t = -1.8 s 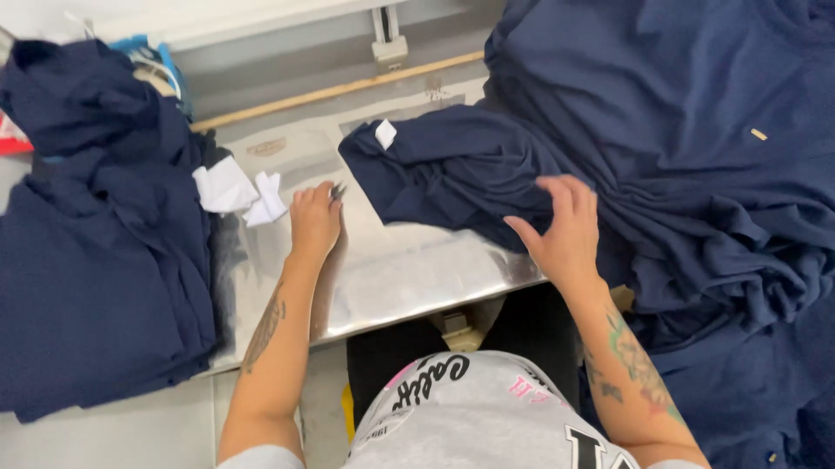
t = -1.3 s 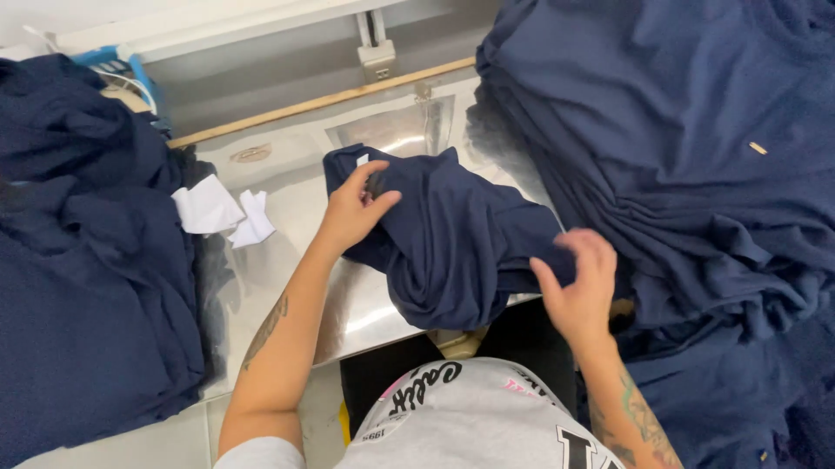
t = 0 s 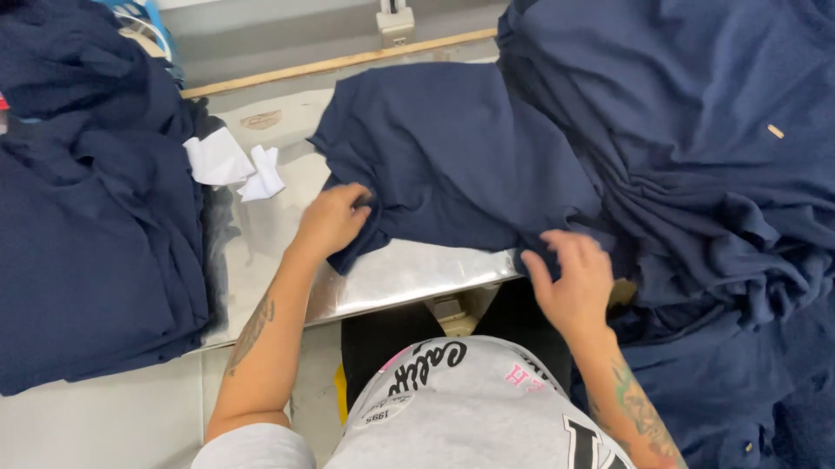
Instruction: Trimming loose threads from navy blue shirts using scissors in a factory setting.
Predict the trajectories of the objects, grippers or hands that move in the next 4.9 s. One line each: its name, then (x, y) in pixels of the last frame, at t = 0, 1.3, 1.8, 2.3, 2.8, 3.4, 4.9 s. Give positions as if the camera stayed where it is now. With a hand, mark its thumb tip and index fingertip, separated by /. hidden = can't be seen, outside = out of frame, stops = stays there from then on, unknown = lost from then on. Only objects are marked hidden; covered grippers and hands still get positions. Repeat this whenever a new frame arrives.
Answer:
navy blue T-shirt: (450, 159) (429, 165) (488, 157) (370, 174) (398, 219) (407, 216) (338, 221)
pink thread snips: (361, 202) (284, 204) hidden hidden (417, 159) hidden hidden
left hand: (366, 211)/(368, 196) (304, 202)/(288, 186) (360, 20)/(384, 0) unknown
right hand: (524, 256)/(543, 239) (532, 203)/(562, 156) (674, 133)/(680, 99) (601, 127)/(604, 99) (537, 209)/(560, 208) (591, 175)/(600, 157) (364, 188)/(360, 165)

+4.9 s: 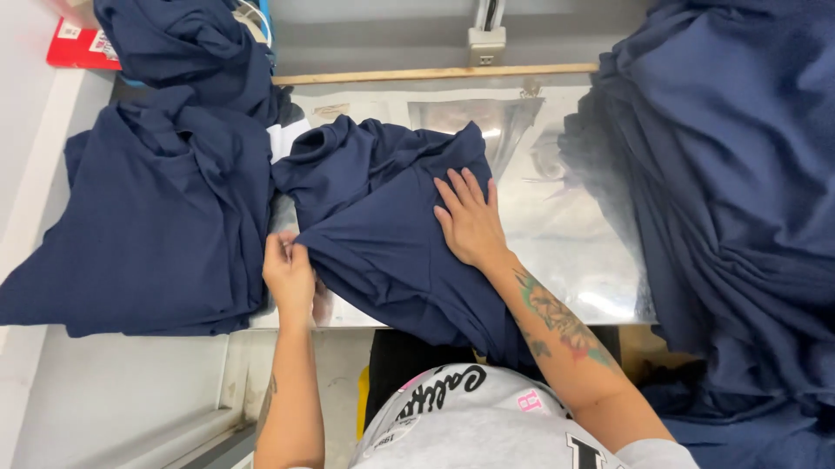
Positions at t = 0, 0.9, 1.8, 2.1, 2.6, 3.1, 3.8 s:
navy blue T-shirt: (398, 228) (461, 193) (488, 199) (488, 197) (480, 190) (495, 197) (490, 197)
left hand: (299, 242)/(297, 234) (413, 248)/(407, 242) (421, 218)/(420, 215) (418, 210)/(418, 207) (472, 259)/(469, 218) (508, 269)/(522, 248) (440, 248)/(431, 226)
right hand: (437, 205)/(435, 180) (544, 235)/(530, 215) (547, 230)/(533, 226) (542, 238)/(530, 241) (537, 238)/(522, 241) (533, 243)/(520, 246) (522, 264)/(518, 259)

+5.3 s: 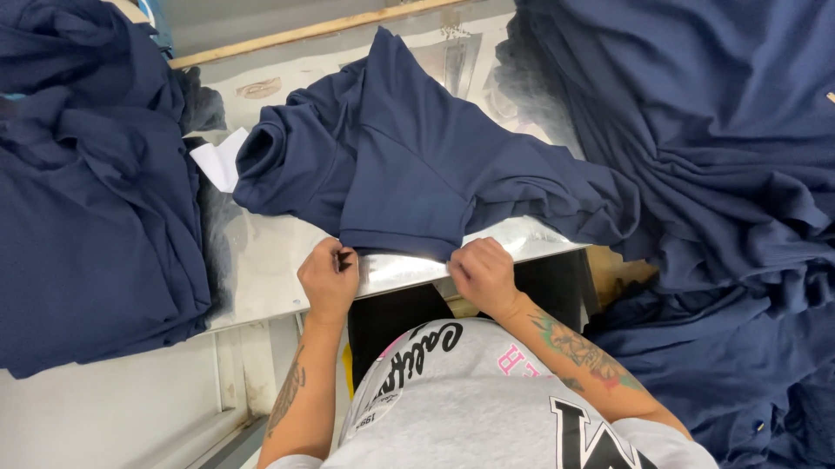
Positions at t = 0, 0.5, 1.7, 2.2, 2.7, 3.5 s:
navy blue T-shirt: (411, 159) (409, 157) hidden (440, 146) (449, 146) (432, 133)
pink thread snips: (341, 262) (330, 255) hidden hidden hidden (372, 194)
right hand: (456, 253)/(457, 268) (423, 265)/(432, 251) (409, 206)/(392, 185) (412, 215)/(411, 198) (439, 214)/(454, 218) outside

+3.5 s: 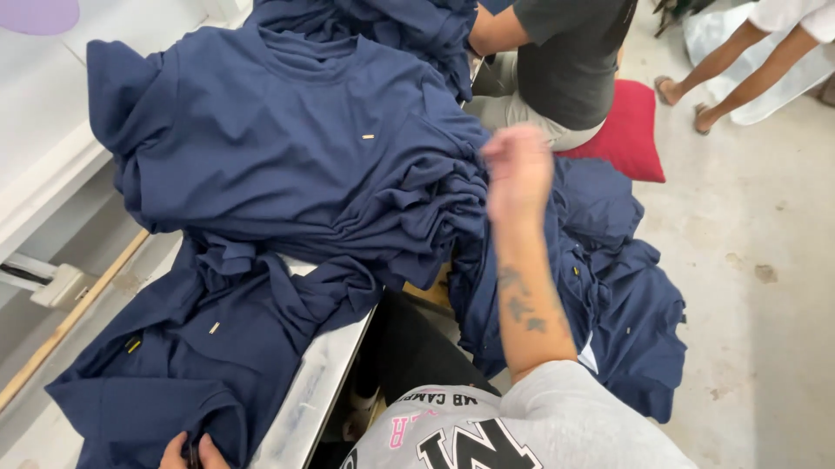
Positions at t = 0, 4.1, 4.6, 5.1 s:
navy blue T-shirt: (196, 358) outside stops
pink thread snips: (193, 456) hidden hidden outside
black shirt in clear plastic bag: hidden (665, 288) (552, 278) (370, 275)
right hand: (512, 134)/(503, 147) (705, 267)/(676, 248) (725, 200)/(686, 187) (457, 164)/(399, 167)

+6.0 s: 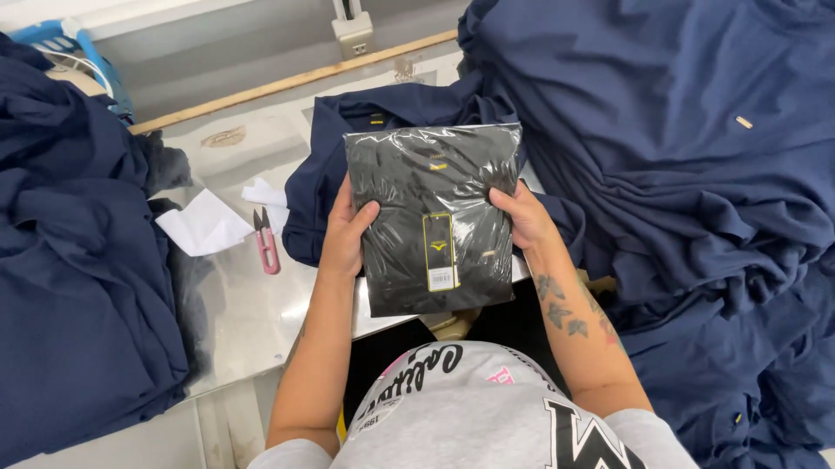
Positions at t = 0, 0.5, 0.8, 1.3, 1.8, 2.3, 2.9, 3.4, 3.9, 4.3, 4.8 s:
black shirt in clear plastic bag: (436, 219) (443, 234) (443, 237) (442, 232) (444, 224) (447, 222) (445, 220) (446, 223) (468, 231) (476, 232) (467, 254)
left hand: (372, 200)/(353, 164) (379, 219)/(368, 181) (382, 218)/(370, 175) (374, 210)/(368, 176) (391, 221)/(381, 185) (387, 209)/(393, 193) (381, 201)/(388, 183) (382, 204)/(390, 185) (407, 238)/(410, 216) (411, 239)/(416, 221) (413, 257)/(415, 242)
right hand: (487, 191)/(484, 171) (496, 222)/(485, 192) (495, 217)/(483, 191) (500, 208)/(491, 189) (502, 192)/(498, 174) (524, 181)/(496, 177) (546, 176)/(506, 165) (499, 218)/(492, 193) (529, 230)/(529, 190) (559, 208)/(611, 150) (553, 202)/(566, 171)

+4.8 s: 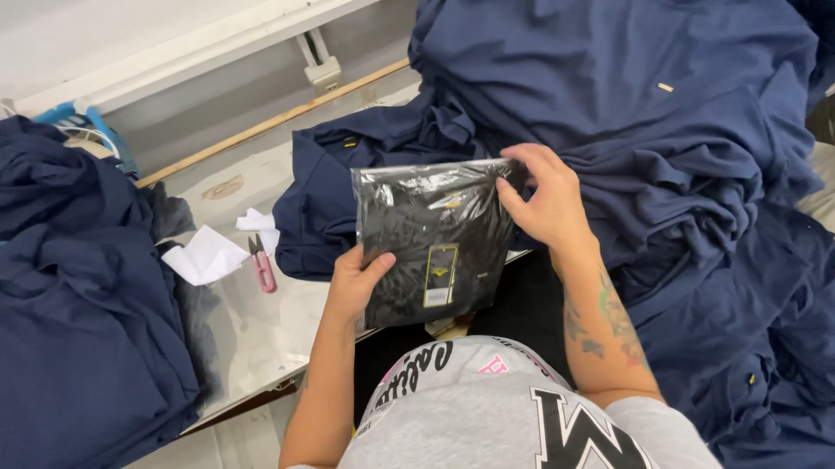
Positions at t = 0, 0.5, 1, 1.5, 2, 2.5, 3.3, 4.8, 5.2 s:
navy blue T-shirt: (346, 159) (346, 159) (346, 159) (346, 159) (346, 159) (346, 159) (346, 159) (331, 179) (343, 180)
pink thread snips: (262, 264) (262, 264) (262, 264) (262, 264) hidden hidden (253, 243) (310, 257) (318, 250)
black shirt in clear plastic bag: (434, 242) (438, 267) (450, 271) (517, 247) outside outside hidden hidden hidden
left hand: (389, 255)/(390, 242) (386, 278)/(388, 259) (397, 278)/(400, 261) (440, 255)/(446, 223) (441, 223)/(440, 194) (444, 225)/(450, 210) (304, 229)/(292, 216) (298, 259)/(289, 237) (316, 253)/(307, 233)
right hand: (499, 182)/(503, 152) (489, 214)/(506, 170) (512, 204)/(521, 196) (590, 239)/(584, 228) outside outside (518, 253)/(529, 239) (335, 240)/(335, 237) (331, 250)/(333, 246)

